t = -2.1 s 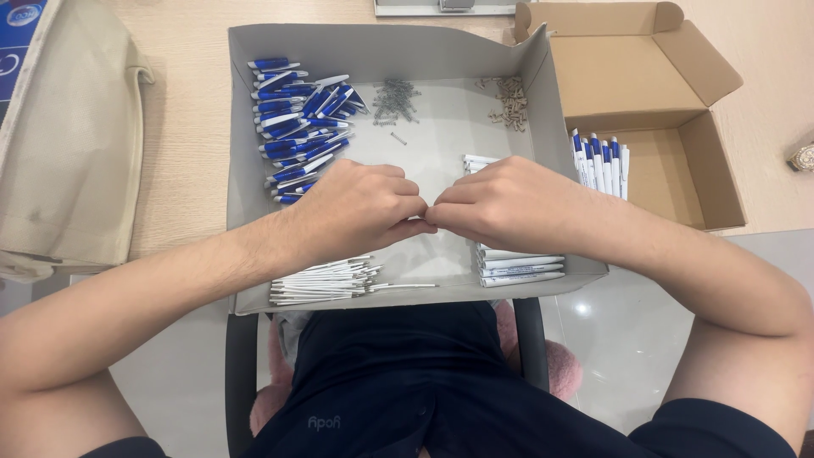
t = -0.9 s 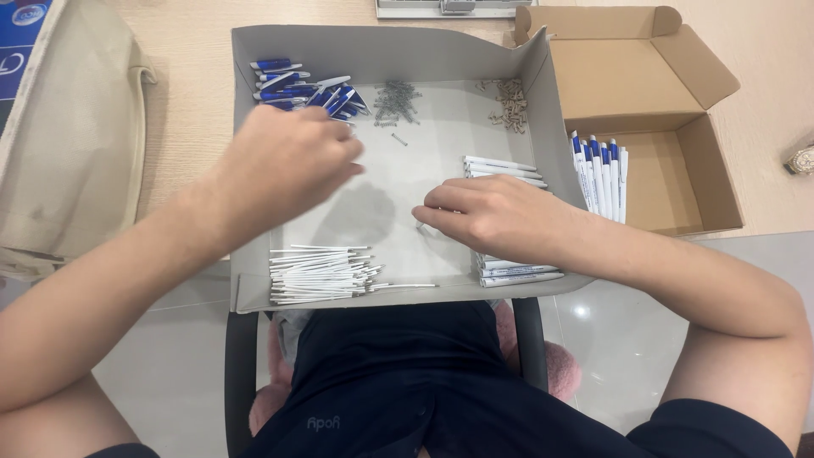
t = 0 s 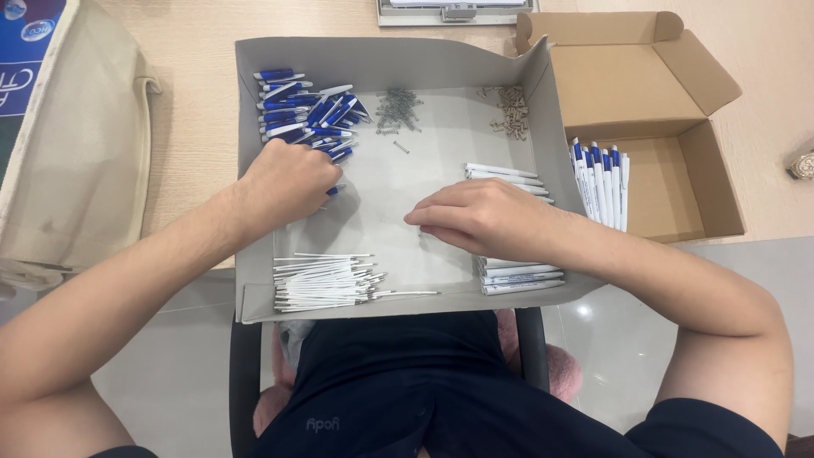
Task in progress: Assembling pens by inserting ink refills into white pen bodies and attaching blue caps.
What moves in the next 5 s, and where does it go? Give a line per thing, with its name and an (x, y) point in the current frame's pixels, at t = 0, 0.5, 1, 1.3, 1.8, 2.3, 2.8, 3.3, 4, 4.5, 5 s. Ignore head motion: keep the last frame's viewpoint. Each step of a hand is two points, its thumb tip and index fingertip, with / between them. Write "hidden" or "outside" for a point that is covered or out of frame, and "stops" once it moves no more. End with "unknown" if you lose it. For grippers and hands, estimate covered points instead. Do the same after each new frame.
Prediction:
white pen body: hidden hidden hidden (448, 225) (450, 246) (466, 262) (477, 279) (475, 282) (458, 272) (466, 275) (470, 275)
blue pen cap: (331, 191) (342, 189) (375, 204) (397, 226) (417, 242) (419, 262) (425, 282) (414, 290) (381, 284) (387, 290) (390, 287)
left hand: (314, 195)/(320, 181) (329, 191)/(332, 180) (365, 203)/(366, 200) (394, 228)/(394, 219) (406, 242)/(415, 227) (411, 265)/(416, 252) (411, 289)/(419, 275) (414, 303)/(420, 281) (404, 293)/(405, 271) (411, 295)/(418, 276) (412, 294)/(419, 276)
right hand: (428, 225)/(415, 226) (431, 223)/(418, 226) (450, 211)/(425, 209) (450, 230)/(423, 216) (438, 252)/(420, 229) (432, 277)/(423, 242) (450, 290)/(428, 261) (441, 296)/(449, 273) (485, 281)/(486, 258) (517, 269)/(510, 263) (520, 269)/(507, 264)

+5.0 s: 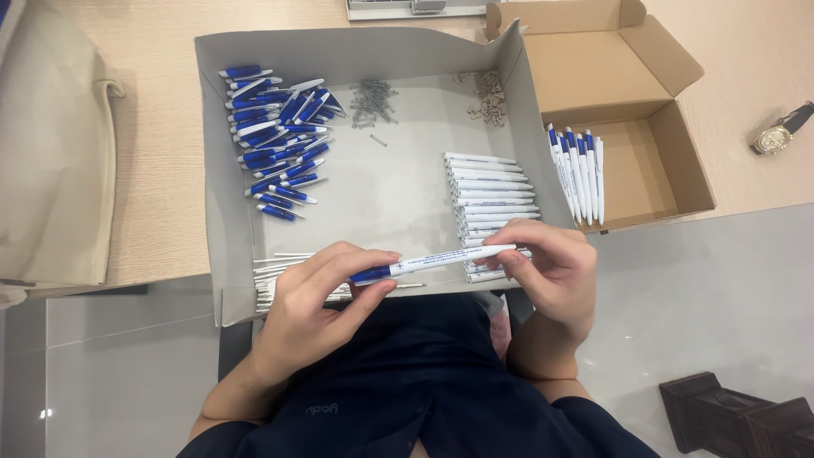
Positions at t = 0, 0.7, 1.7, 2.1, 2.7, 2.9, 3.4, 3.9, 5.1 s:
right hand: (501, 248)/(488, 244) (506, 242)/(492, 263) (483, 250)/(486, 240) (487, 248)/(486, 240) (496, 242)/(490, 253) (499, 241)/(493, 260) (500, 238)/(501, 274) (505, 237)/(514, 289) (473, 260)/(477, 251)

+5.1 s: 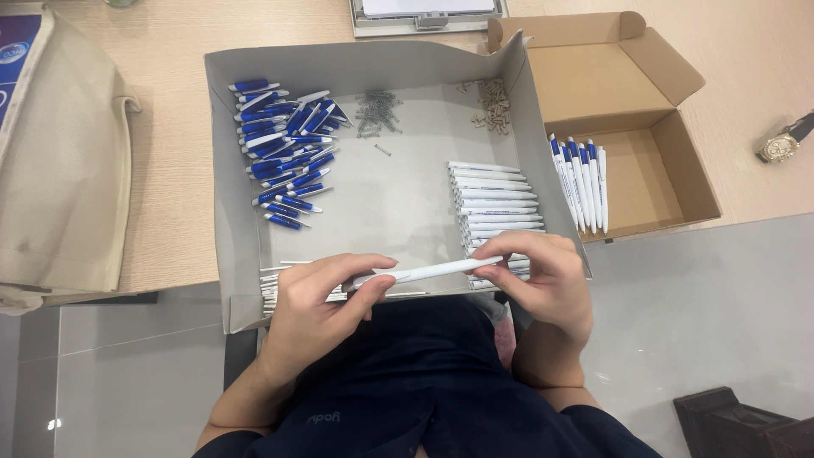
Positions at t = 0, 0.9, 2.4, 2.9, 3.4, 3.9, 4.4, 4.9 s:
white pen body: (449, 267) (449, 265) (452, 271) (454, 274) (460, 262) (461, 243) stops
blue pen cap: (375, 279) (374, 276) (372, 281) (376, 284) (383, 275) (385, 256) stops
left hand: (387, 275)/(394, 268) (396, 279)/(397, 260) (391, 276)/(398, 272) (393, 276)/(398, 274) (383, 274)/(396, 263) (354, 265)/(389, 248) (374, 265)/(389, 253) (376, 268)/(389, 254)
right hand: (473, 265)/(476, 256) (477, 261)/(480, 258) (489, 255)/(478, 276) (494, 258)/(493, 292) (495, 250)/(488, 266) (487, 244)/(493, 231) stops

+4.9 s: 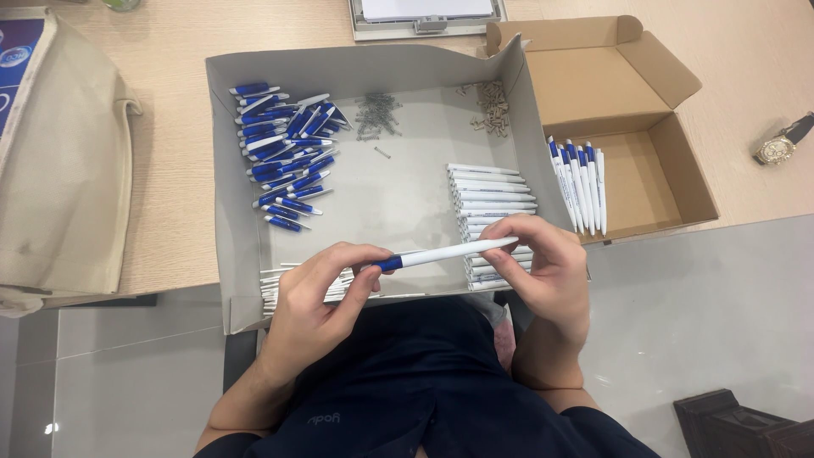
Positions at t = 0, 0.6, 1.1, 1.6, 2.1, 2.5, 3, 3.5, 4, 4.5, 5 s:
white pen body: (459, 249) (460, 250) (460, 250) (459, 250) (463, 261) (535, 230) (645, 167) (578, 187) (560, 180) hidden hidden
blue pen cap: (387, 263) (388, 264) (387, 264) (388, 266) (396, 265) (470, 204) (602, 124) (548, 159) hidden hidden hidden
left hand: (376, 269)/(389, 255) (383, 269)/(392, 255) (382, 269)/(391, 255) (384, 271)/(390, 257) (389, 275)/(387, 250) (416, 308)/(413, 271) (416, 317)/(425, 313) (414, 316)/(426, 319) (416, 317)/(428, 323) (391, 320)/(387, 306) (310, 250)/(306, 243)
right hand: (486, 249)/(493, 238) (486, 248)/(491, 237) (487, 248)/(490, 239) (483, 250)/(480, 239) (475, 261)/(463, 253) (557, 237)/(531, 221) (655, 177)/(645, 152) (588, 190)/(577, 178) (561, 216)/(552, 204) (561, 218)/(545, 210) (558, 209)/(549, 199)

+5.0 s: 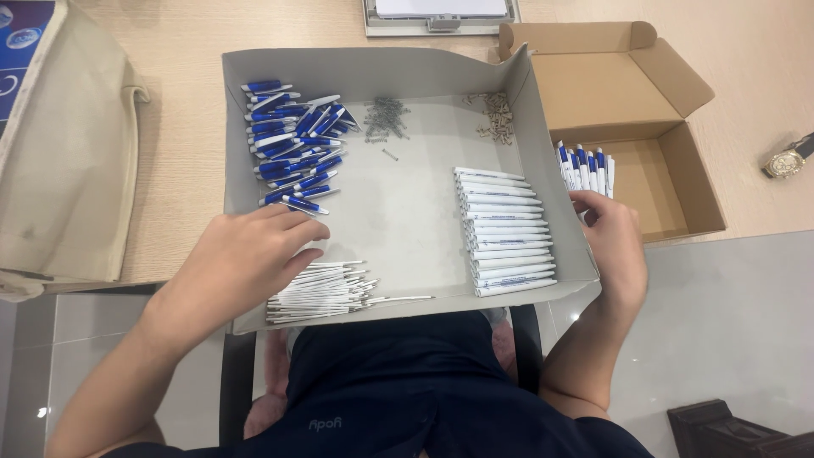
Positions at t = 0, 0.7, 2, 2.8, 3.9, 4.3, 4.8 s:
thin white ink refill: hidden hidden (456, 245) (466, 224) (461, 225) (463, 224) (468, 229)
small metal spring: (389, 154) (389, 154) (389, 154) hidden hidden (410, 149) (416, 214)
left hand: (317, 250)/(314, 242) (315, 282)/(315, 265) (432, 245)/(441, 238) (432, 200)/(442, 186) (380, 162)/(382, 156) (380, 166)/(381, 162) (384, 193)/(387, 214)
right hand: (567, 215)/(558, 205) (576, 189)/(573, 189) (489, 230)/(477, 229) (488, 235)/(482, 242) (489, 237)/(481, 245) (489, 236)/(481, 243) (490, 241)/(490, 244)

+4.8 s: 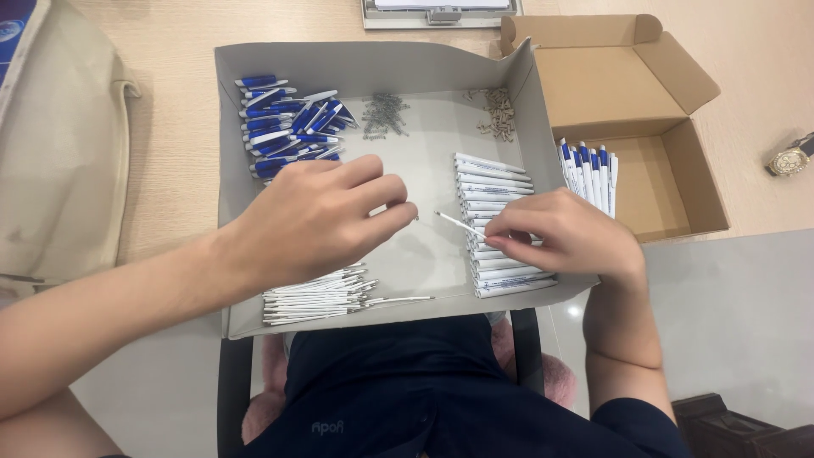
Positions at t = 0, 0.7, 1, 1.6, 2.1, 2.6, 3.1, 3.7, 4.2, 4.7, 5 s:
thin white ink refill: (469, 229) (454, 258) (449, 262) (447, 263) (445, 272) (442, 290) (402, 285) (386, 274) (383, 273) (381, 267) (377, 261)
small metal spring: (417, 216) (419, 256) (419, 264) hidden hidden (433, 319) (432, 293) (421, 281) (419, 279) (416, 274) (414, 267)
white pen body: hidden hidden hidden (489, 168) (489, 168) (489, 168) (489, 168) (489, 168) (467, 161) (473, 153) (470, 148)
left hand: (384, 193)/(387, 215) (384, 222)/(395, 246) (395, 231)/(392, 250) (392, 238)/(384, 262) (413, 258)/(404, 272) (434, 297)/(425, 298) (395, 262)/(406, 280) (392, 259)/(380, 274) (391, 259)/(379, 272) (391, 256)/(379, 268) (395, 258)/(380, 259)
right hand: (492, 242)/(492, 245) (485, 265)/(495, 263) (481, 265)/(491, 265) (482, 266)/(489, 264) (472, 272)/(472, 268) (455, 288)/(453, 279) (471, 158)/(471, 159) (478, 151)/(486, 158) (489, 150)/(484, 160) (477, 145)/(487, 145) (478, 149)/(480, 140)

